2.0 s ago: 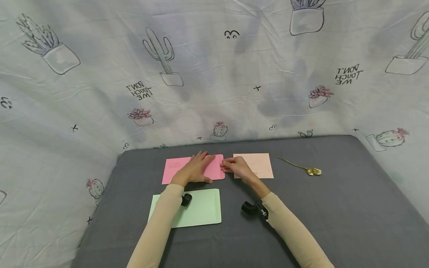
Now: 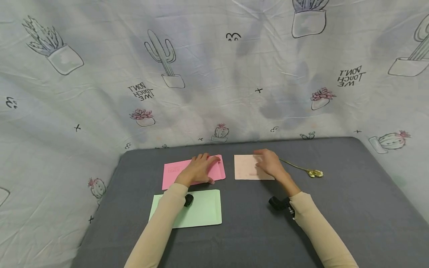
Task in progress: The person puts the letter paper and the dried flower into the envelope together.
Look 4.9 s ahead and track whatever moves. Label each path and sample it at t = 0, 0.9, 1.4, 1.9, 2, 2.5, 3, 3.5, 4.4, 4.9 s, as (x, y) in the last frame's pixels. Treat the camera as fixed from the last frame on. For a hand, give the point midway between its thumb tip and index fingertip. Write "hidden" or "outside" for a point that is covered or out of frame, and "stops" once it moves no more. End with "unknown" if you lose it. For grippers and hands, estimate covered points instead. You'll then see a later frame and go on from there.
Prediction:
peach letter paper: (254, 167) (254, 167) (253, 166) (248, 162) (246, 162) (240, 165) (239, 165) (238, 159) (234, 160) (233, 159)
right hand: (254, 159) (264, 159) (268, 162) (265, 159) (263, 160) (256, 161) (254, 160) (253, 153) (250, 155) (247, 154)

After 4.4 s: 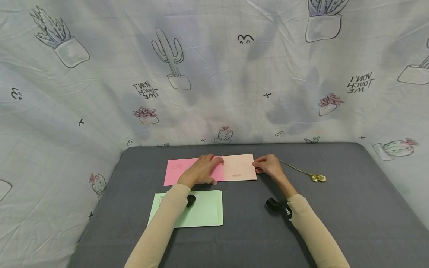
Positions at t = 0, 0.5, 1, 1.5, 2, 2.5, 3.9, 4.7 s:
peach letter paper: (236, 167) (234, 167) (231, 168) (229, 168) (230, 167) (230, 170) stops
right hand: (252, 164) (250, 163) (247, 164) (243, 164) (240, 164) (237, 167) (232, 167) (230, 166)

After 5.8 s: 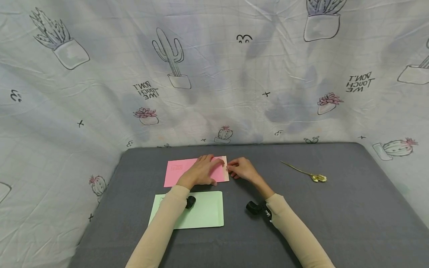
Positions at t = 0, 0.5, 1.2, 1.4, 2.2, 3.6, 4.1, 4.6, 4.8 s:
yellow dried flower: (310, 175) (310, 175) (310, 175) (310, 175) (310, 175) (315, 179) (302, 175) (279, 171) (268, 170)
right hand: (224, 168) (223, 168) (220, 171) (222, 170) (262, 161) (321, 181) (308, 175) (283, 170) (273, 169)

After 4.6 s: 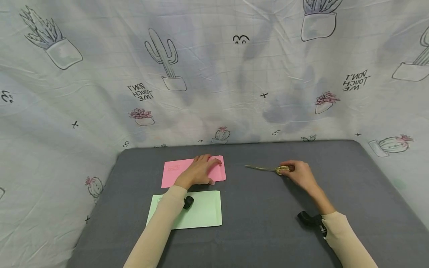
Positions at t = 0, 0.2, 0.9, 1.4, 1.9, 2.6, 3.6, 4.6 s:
yellow dried flower: (275, 170) (264, 169) (251, 173) (248, 171) (243, 169) (236, 170) (230, 170) (225, 168)
right hand: (280, 169) (269, 168) (255, 169) (251, 169) (245, 166) (239, 166) (235, 167) (227, 165)

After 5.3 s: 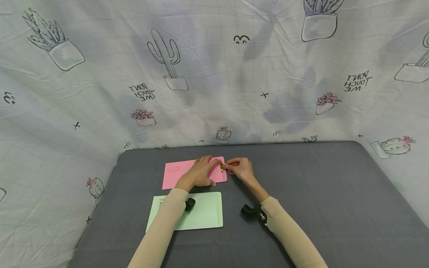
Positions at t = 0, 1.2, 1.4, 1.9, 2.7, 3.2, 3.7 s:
right hand: (224, 165) (223, 168) (220, 168) (223, 168) (219, 167) (220, 167) (243, 167)

